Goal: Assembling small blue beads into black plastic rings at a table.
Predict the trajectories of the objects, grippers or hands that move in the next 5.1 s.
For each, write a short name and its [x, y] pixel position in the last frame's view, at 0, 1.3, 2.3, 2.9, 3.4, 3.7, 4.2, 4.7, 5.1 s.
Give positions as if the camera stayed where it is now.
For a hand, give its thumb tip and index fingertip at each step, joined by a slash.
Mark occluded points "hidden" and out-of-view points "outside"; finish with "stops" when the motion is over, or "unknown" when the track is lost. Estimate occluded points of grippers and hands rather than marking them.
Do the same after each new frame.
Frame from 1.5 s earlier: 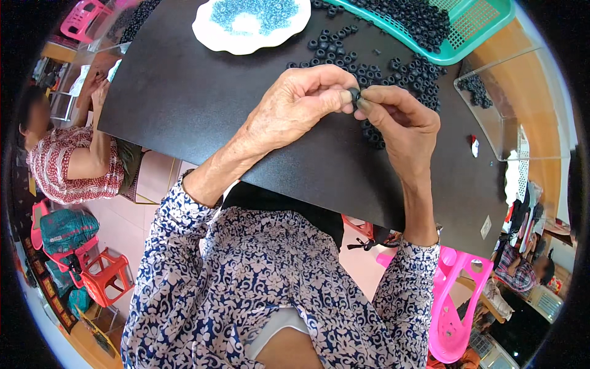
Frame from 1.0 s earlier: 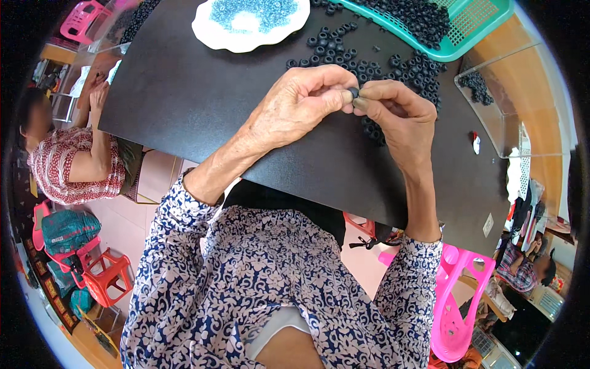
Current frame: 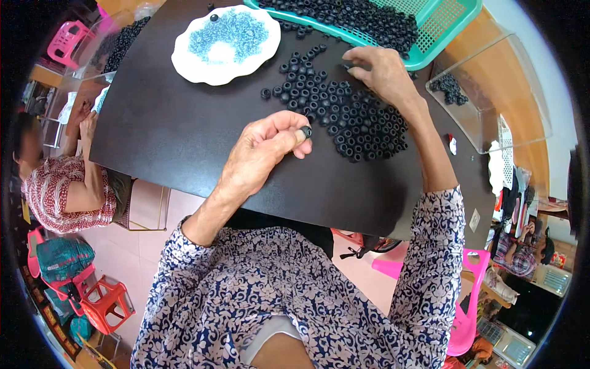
black plastic ring: [305, 132] [297, 117] [304, 128] [311, 142] [312, 145] [304, 129] [383, 106] hidden hidden
small black plastic plug: [347, 65] [312, 126] [311, 133] hidden hidden hidden hidden hidden hidden
left hand: [300, 131]/[311, 129] [291, 122]/[301, 116] [298, 133]/[305, 126] [306, 139]/[319, 140] [308, 145]/[318, 146] [298, 127]/[311, 134] [293, 137]/[306, 139] [284, 121]/[299, 120] [282, 121]/[298, 120]
right hand: [358, 66]/[353, 55] [318, 134]/[317, 119] [312, 143]/[315, 130] [314, 160]/[312, 132] [310, 153]/[322, 139] [308, 154]/[319, 129] [391, 113]/[392, 104] [426, 79]/[422, 77] [358, 79]/[351, 69]

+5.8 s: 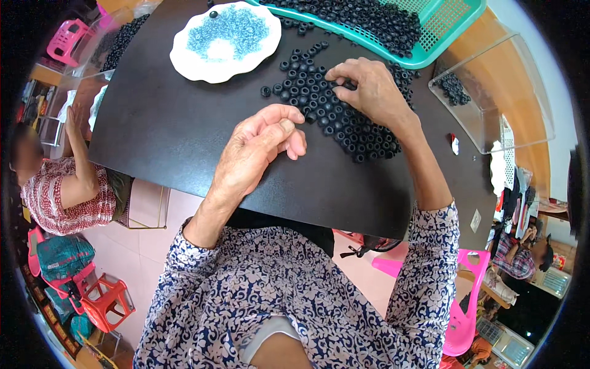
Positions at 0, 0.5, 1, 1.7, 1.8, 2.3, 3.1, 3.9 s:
black plastic ring: hidden hidden [327, 82] [298, 115] [296, 113] [299, 116] [304, 120] [273, 135]
left hand: [287, 122]/[303, 120] [289, 120]/[302, 122] [287, 119]/[300, 119] [284, 112]/[300, 112] [283, 111]/[302, 111] [277, 104]/[295, 111] [289, 119]/[304, 114] [261, 137]/[278, 133]
right hand: [340, 87]/[335, 77] [351, 81]/[344, 69] [335, 90]/[327, 76] [307, 125]/[296, 106] [306, 125]/[298, 103] [305, 127]/[299, 104] [308, 130]/[304, 108] [240, 40]/[235, 37]

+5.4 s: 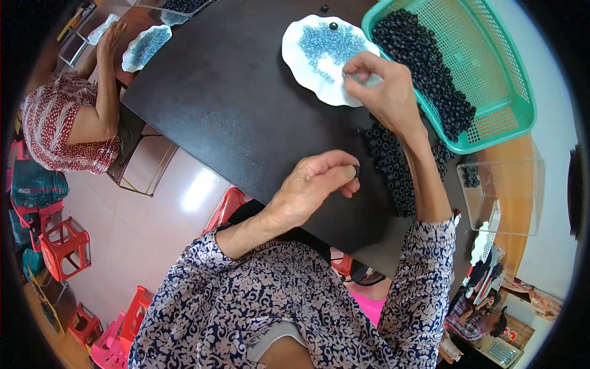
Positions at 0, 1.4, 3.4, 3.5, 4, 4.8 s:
black plastic ring: [356, 171] [364, 182] [361, 185] [363, 181] stops
small blue bead: [345, 75] [365, 186] hidden hidden hidden hidden
small black plastic plug: hidden hidden [395, 160] [377, 176] [373, 184] [369, 188]
left hand: [349, 170]/[359, 171] [361, 182]/[365, 181] [358, 185]/[362, 187] [360, 181]/[364, 182] [363, 178]/[365, 177] [365, 186]/[364, 180]
right hand: [352, 82]/[351, 74] [368, 191]/[370, 184] [396, 168]/[401, 157] [378, 183]/[384, 173] [371, 190]/[375, 182] [366, 193]/[370, 186]

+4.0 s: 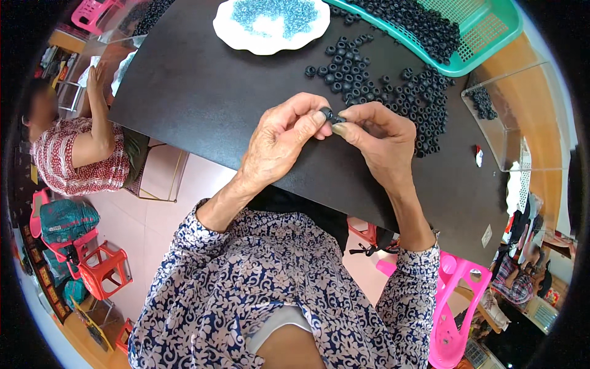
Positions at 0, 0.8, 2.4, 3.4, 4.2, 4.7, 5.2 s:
black plastic ring: [326, 113] [328, 119] [338, 131] [327, 128] hidden hidden hidden
left hand: [321, 114]/[329, 115] [327, 122]/[329, 119] [337, 125]/[347, 135] [322, 117]/[338, 128] [319, 130]/[330, 132] [321, 135]/[330, 138] [323, 137]/[329, 142]
right hand: [340, 127]/[341, 117] [336, 132]/[339, 123] [332, 142]/[335, 125] [334, 138]/[332, 121] [469, 92]/[464, 91] [417, 75]/[411, 66] [402, 70]/[396, 55]

